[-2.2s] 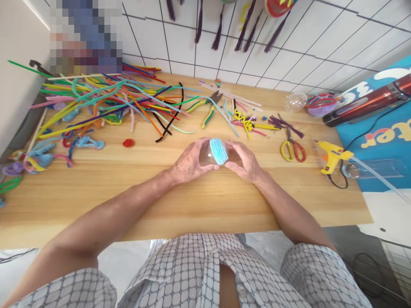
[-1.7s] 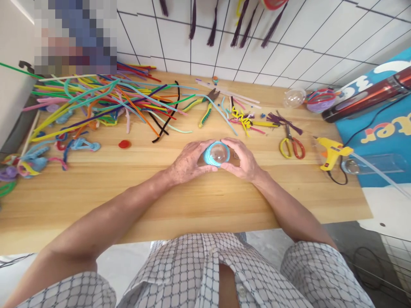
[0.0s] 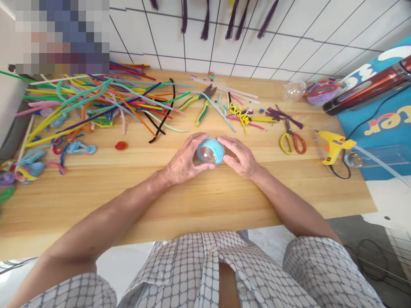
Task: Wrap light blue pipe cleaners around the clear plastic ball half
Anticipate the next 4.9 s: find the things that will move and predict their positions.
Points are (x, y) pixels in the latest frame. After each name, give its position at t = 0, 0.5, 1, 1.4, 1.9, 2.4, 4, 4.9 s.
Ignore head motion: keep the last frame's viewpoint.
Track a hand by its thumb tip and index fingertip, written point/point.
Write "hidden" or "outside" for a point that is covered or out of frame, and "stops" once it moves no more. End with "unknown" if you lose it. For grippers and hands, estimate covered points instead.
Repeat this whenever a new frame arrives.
left hand: (214, 170)/(210, 135) (214, 172)/(208, 140) (214, 168)/(210, 138) (209, 157)/(211, 137) (215, 171)/(212, 136) (209, 160)/(214, 137) stops
right hand: (223, 158)/(216, 139) (215, 169)/(212, 142) (215, 166)/(214, 139) (217, 163)/(217, 139) (218, 162)/(214, 139) (215, 166)/(216, 137) unknown

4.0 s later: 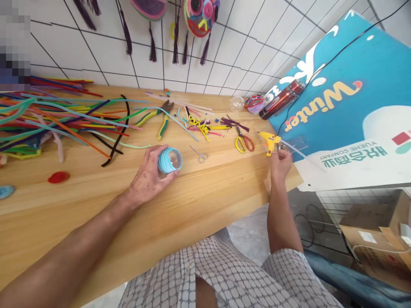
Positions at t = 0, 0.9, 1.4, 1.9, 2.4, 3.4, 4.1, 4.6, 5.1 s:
yellow hot glue gun: (270, 140) (270, 140) (278, 137) (215, 140) (204, 140) (203, 141) (203, 141) (206, 142) (209, 147)
left hand: (177, 171)/(168, 147) (177, 171)/(167, 146) (178, 170)/(169, 145) (179, 171)/(169, 145) (178, 172)/(169, 146) (183, 179)/(173, 148) (182, 176)/(172, 147) (177, 172)/(170, 149) (181, 174)/(173, 148)

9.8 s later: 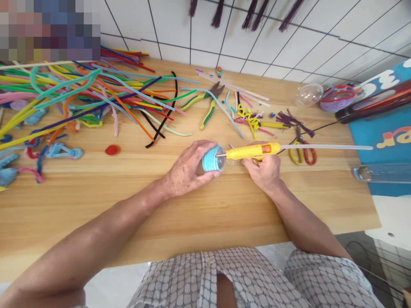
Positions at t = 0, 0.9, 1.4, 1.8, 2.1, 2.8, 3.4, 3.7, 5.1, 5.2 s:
yellow hot glue gun: (254, 151) (254, 152) (255, 151) (255, 151) (254, 151) (254, 151) (253, 149) (253, 149) (335, 135) (339, 135)
right hand: (245, 156)/(244, 151) (246, 157)/(244, 151) (247, 157)/(244, 151) (247, 157)/(244, 151) (247, 157)/(244, 152) (247, 157)/(247, 156) (246, 156)/(249, 160) (245, 155)/(252, 163) unknown

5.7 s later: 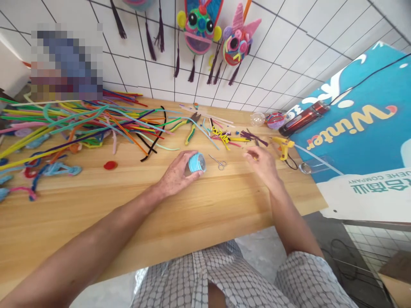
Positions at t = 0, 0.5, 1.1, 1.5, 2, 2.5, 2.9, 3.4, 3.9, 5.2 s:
light blue pipe cleaner: (196, 125) (194, 124) (224, 133) (220, 128) (219, 128) (221, 129) (222, 131) (226, 133) (210, 140) (223, 158)
left hand: (200, 172)/(199, 153) (202, 173)/(199, 153) (200, 176)/(201, 156) (199, 177)/(202, 156) (199, 176)/(202, 156) (199, 177)/(203, 156) (201, 175)/(203, 157) (199, 169)/(201, 158) (198, 168)/(201, 159) (197, 168)/(204, 161)
right hand: (245, 154)/(245, 151) (215, 142)/(214, 144) (209, 156)/(213, 156) (200, 158)/(206, 159) (202, 157)/(205, 158) (201, 156)/(205, 158) (200, 159)/(204, 158) (198, 162)/(204, 160) (209, 158)/(209, 157) (205, 161)/(203, 163)

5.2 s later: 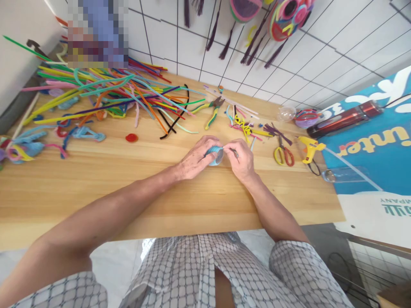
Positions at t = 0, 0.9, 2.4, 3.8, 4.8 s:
right hand: (225, 148)/(222, 150) (225, 148)/(222, 149) (224, 149)/(223, 145) (217, 156)/(220, 145) (215, 157)/(219, 146)

